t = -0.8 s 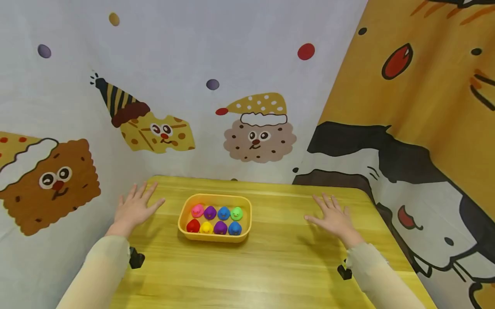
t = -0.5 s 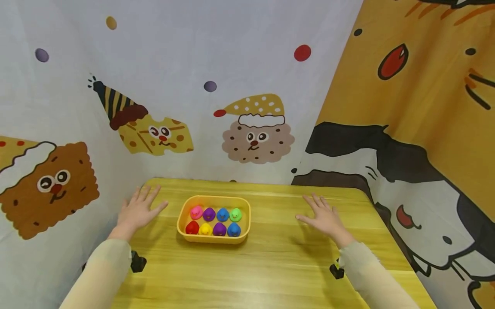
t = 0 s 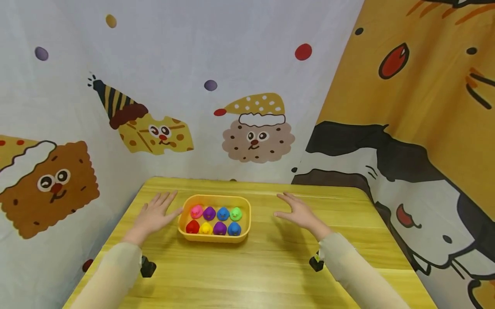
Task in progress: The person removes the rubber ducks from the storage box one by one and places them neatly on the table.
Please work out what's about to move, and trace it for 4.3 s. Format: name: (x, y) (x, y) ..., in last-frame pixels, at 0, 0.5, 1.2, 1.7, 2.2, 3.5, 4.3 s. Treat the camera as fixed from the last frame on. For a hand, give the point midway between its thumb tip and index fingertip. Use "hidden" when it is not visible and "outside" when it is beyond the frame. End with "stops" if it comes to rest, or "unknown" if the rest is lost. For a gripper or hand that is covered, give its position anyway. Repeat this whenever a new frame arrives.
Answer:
left hand: (179, 201) (188, 207) (190, 220) (190, 222) unknown
right hand: (278, 204) (257, 206) (241, 218) (236, 224) (234, 228) (233, 232) (236, 225)

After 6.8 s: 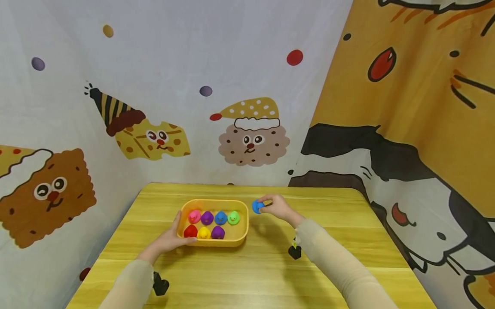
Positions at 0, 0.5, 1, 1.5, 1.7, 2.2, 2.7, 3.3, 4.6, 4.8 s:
blue rubber duck: (258, 207) (263, 208) (263, 212) (263, 215) stops
right hand: (259, 207) (263, 209) (264, 214) (264, 216) (264, 217) (264, 218) (264, 218) (263, 210) (236, 210) (234, 212)

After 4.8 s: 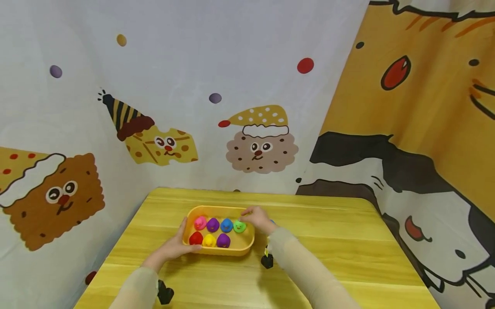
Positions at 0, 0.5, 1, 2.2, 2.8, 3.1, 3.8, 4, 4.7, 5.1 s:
green rubber duck: (239, 226) (239, 226) (239, 226) (242, 222) (246, 213) (251, 210) (264, 207) (268, 207) (280, 211) (286, 215)
right hand: (241, 219) (239, 223) (239, 224) (243, 221) (247, 213) (251, 210) (265, 206) (269, 206) (281, 210) (287, 215)

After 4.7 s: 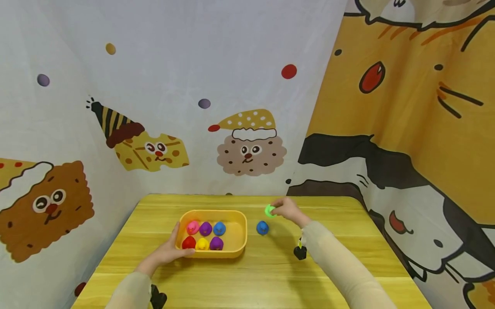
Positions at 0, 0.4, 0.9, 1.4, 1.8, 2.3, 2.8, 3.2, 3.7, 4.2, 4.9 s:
green rubber duck: (271, 211) (277, 215) (280, 221) (279, 226) stops
right hand: (272, 210) (278, 215) (281, 220) (280, 225) (280, 227) (279, 227) (280, 226) (282, 221) (270, 211) (247, 213) (223, 227)

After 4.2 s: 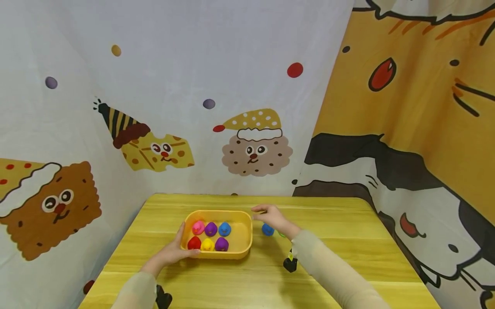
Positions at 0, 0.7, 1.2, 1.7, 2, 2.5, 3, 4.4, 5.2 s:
purple rubber duck: (222, 245) (222, 245) (222, 245) (222, 245) (221, 245) (221, 245) (221, 245) (230, 232) (249, 223)
right hand: (252, 214) (227, 228) (222, 236) (220, 242) (219, 244) (220, 246) (220, 246) (229, 232) (248, 223)

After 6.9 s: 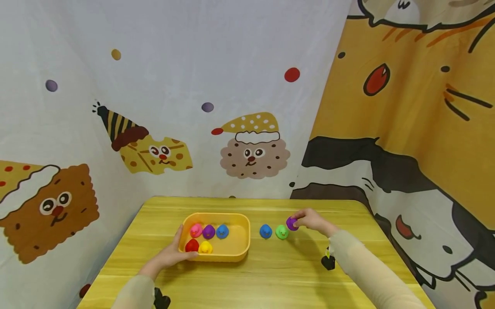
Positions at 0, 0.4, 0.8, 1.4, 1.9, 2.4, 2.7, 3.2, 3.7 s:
purple rubber duck: (292, 223) (296, 226) (298, 228) (298, 231) stops
right hand: (294, 223) (298, 226) (300, 228) (300, 231) (300, 232) (299, 232) (298, 232) (299, 228) (285, 214)

